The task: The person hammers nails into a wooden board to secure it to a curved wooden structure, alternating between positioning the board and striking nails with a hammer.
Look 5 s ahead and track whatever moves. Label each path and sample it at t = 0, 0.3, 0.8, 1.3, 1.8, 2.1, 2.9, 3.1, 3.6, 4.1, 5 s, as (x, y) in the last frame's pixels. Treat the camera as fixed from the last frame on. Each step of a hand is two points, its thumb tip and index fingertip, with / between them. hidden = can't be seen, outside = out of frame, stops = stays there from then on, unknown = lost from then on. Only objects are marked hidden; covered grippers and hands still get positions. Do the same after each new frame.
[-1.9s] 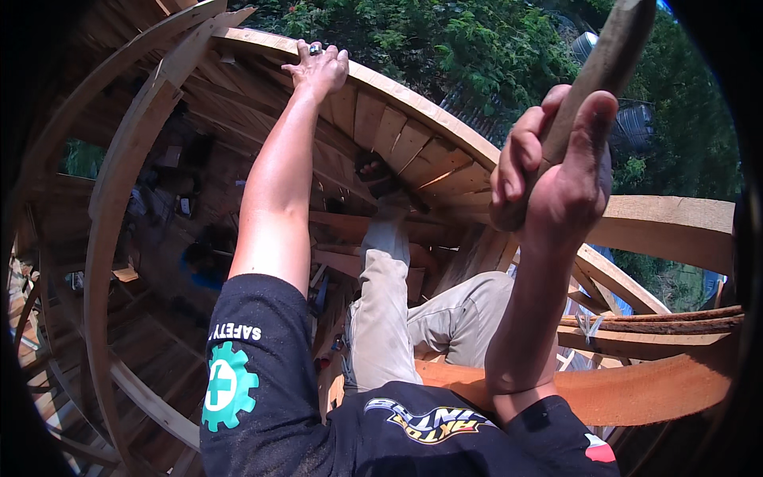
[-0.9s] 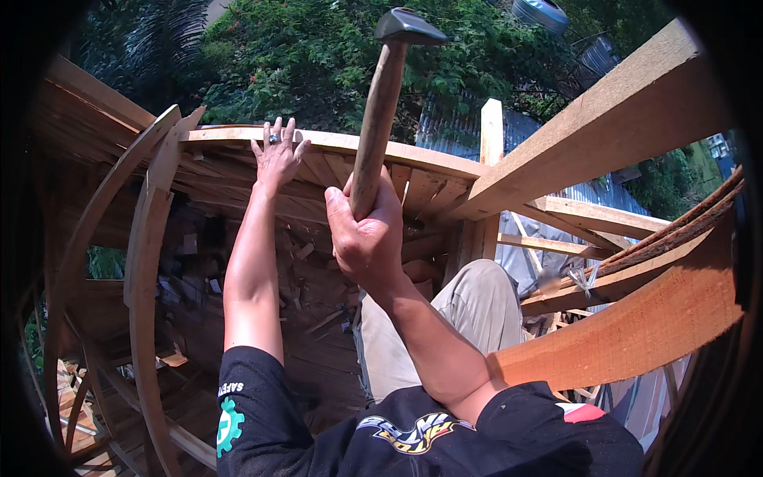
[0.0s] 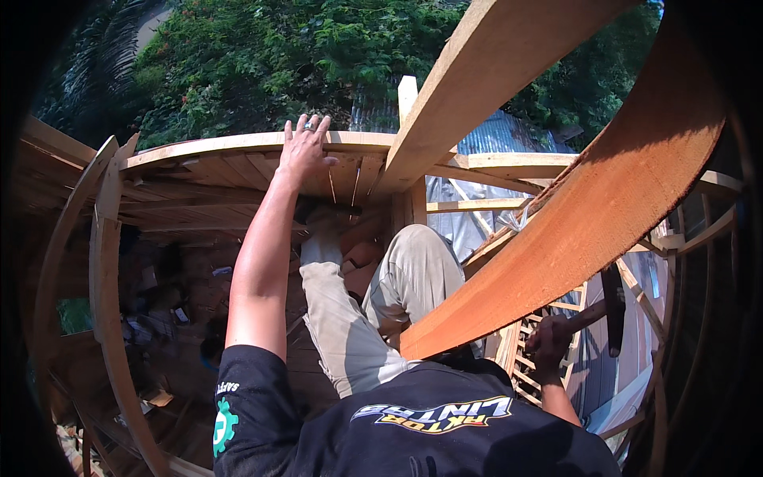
hammer with wooden handle: (584, 320) (492, 260) (464, 195) (465, 199) (473, 193) (463, 197) (460, 196) (466, 201) (472, 182) (466, 175) (462, 195)
left hand: (331, 162)/(325, 118) (346, 162)/(342, 135) (344, 163)/(339, 138) (346, 163)/(341, 139) (346, 162)/(341, 140) (346, 162)/(341, 138) (342, 162)/(339, 141) (345, 161)/(344, 142) (374, 171)/(365, 136) (391, 178)/(380, 139) (385, 175)/(370, 141)
right hand: (538, 326)/(542, 330) (489, 294)/(494, 292) (452, 203)/(455, 207) (463, 203)/(466, 204) (468, 205)/(475, 203) (458, 209)/(466, 208) (455, 214)/(464, 214) (458, 216)/(465, 218) (454, 197)/(456, 198) (450, 179)/(456, 169) (457, 214)/(465, 205)

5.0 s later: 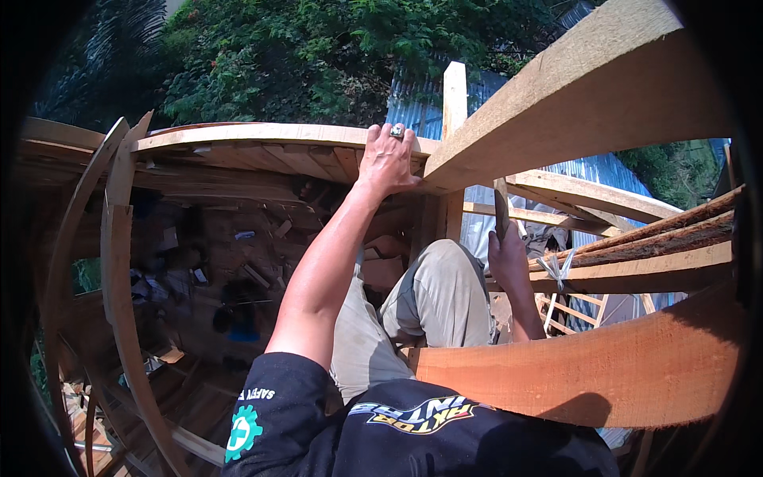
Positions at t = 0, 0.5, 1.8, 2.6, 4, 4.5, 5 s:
hammer with wooden handle: (502, 215) (560, 193) (574, 172) (576, 158) (564, 159) (562, 162) (566, 167)
left hand: (420, 178)/(408, 138) (386, 178)/(371, 134) (348, 362)/(357, 359) (357, 375)/(352, 363) (359, 349)/(360, 336) (357, 342)/(361, 332) (360, 302)/(361, 292)
right hand: (493, 235)/(504, 225) (534, 194)/(543, 179) (559, 113)/(567, 102) (569, 96)/(564, 96) (560, 102)/(556, 89) (544, 88)/(546, 81) (549, 77)/(547, 71)

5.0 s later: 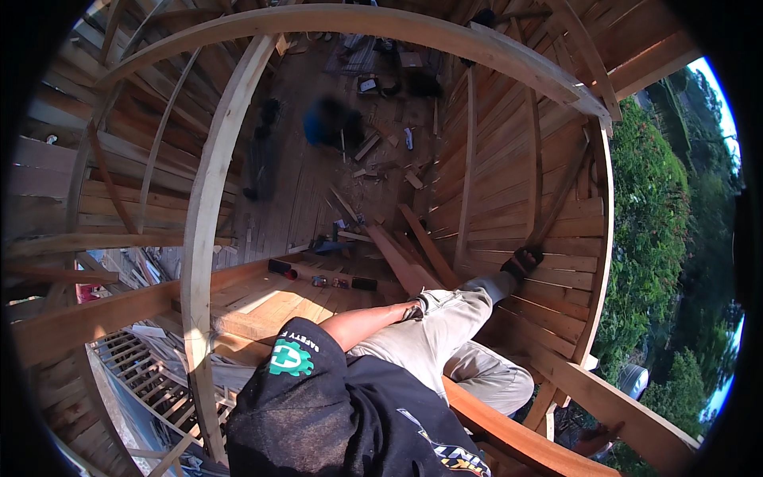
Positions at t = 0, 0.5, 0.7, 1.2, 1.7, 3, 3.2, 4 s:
right hand: (626, 414)/(621, 414) (620, 427)/(616, 424) (622, 426)/(616, 424) (623, 426)/(617, 425) (621, 427)/(617, 425) (617, 423)/(613, 424) stops

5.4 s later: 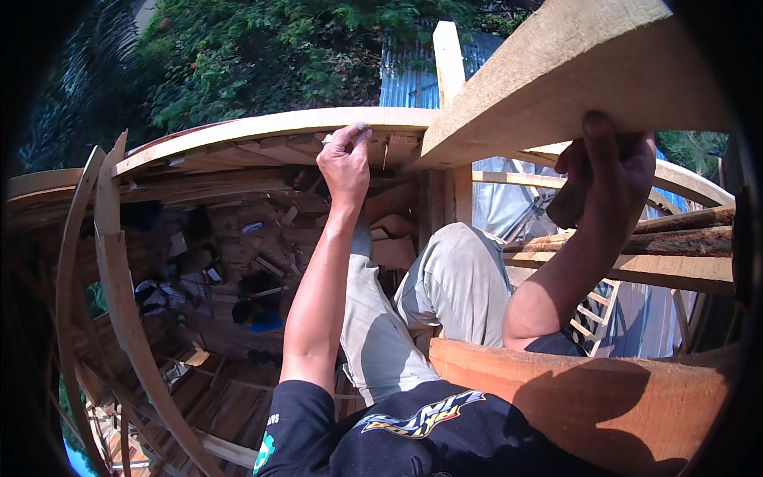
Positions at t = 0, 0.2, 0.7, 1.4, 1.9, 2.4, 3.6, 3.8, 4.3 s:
metal nail: (362, 129) (364, 129) (369, 132) (244, 124) (246, 113) (242, 115) (256, 92) (245, 96) (330, 85)
left hand: (365, 133)/(363, 126) (363, 134)/(362, 126) (370, 133)/(368, 127) (242, 124)/(244, 121) (251, 118)/(253, 117) (246, 118)/(247, 118) (247, 107)/(247, 106) (238, 109)/(237, 108) (322, 98)/(317, 96)
right hand: (586, 108)/(598, 97) (582, 104)/(596, 95) (595, 112)/(599, 109) (597, 109)/(599, 103) (597, 112)/(602, 106) (599, 112)/(600, 112) (600, 125)/(598, 123) (599, 126)/(599, 122) (597, 123)/(596, 117)

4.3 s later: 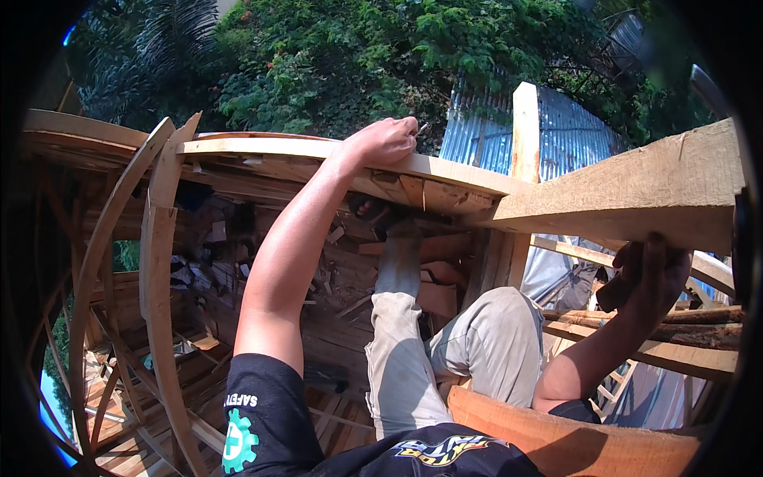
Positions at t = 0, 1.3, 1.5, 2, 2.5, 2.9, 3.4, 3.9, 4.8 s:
hammer with wooden handle: (620, 287) (620, 286) (621, 285) (624, 285) (668, 316) (636, 420) outside (339, 107) (355, 146)
metal nail: (421, 129) (342, 133) (342, 132) (340, 131) (348, 125) (315, 166) (296, 209) (306, 167) (327, 127)
left hand: (411, 139)/(406, 136) (348, 140)/(351, 140) (347, 139)/(347, 138) (344, 141)/(346, 138) (351, 132)/(353, 132) (320, 172)/(322, 170) (305, 220)/(307, 212) (308, 171)/(312, 167) (329, 134)/(333, 130)
right hand: (654, 228)/(653, 218) (658, 226)/(660, 218) (659, 227)/(662, 216) (660, 223)/(663, 212) (632, 337)/(639, 311) (617, 422)/(618, 406) outside (323, 134)/(342, 132) (357, 178)/(377, 160)

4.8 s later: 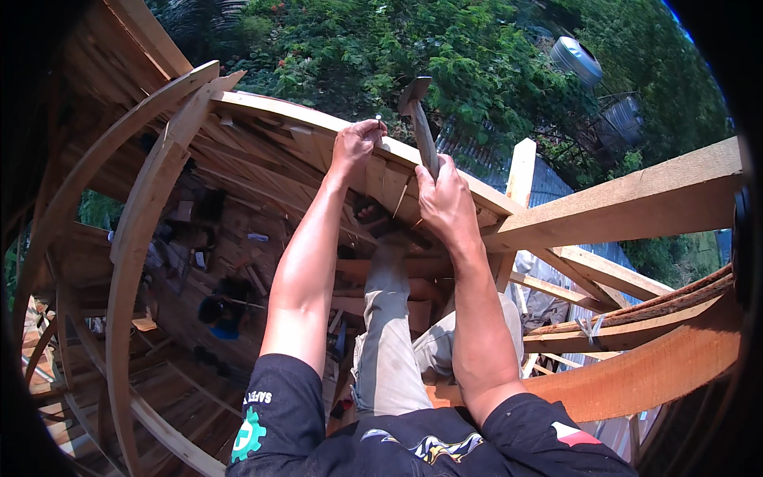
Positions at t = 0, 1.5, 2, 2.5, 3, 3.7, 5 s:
hammer with wooden handle: (426, 143) (412, 126) (418, 103) (413, 117) (404, 140) (433, 88) (411, 111)
left hand: (380, 131)/(383, 129) (381, 130)/(383, 128) (381, 130)/(382, 128) (381, 132)/(381, 129) (379, 131)/(380, 127) (384, 131)/(383, 128) (316, 150)/(332, 115)
right hand: (424, 166)/(434, 159) (413, 152)/(429, 154) (411, 137)/(429, 136) (406, 148)/(419, 145) (403, 160)/(418, 157) (422, 123)/(437, 117) (412, 144)/(431, 144)

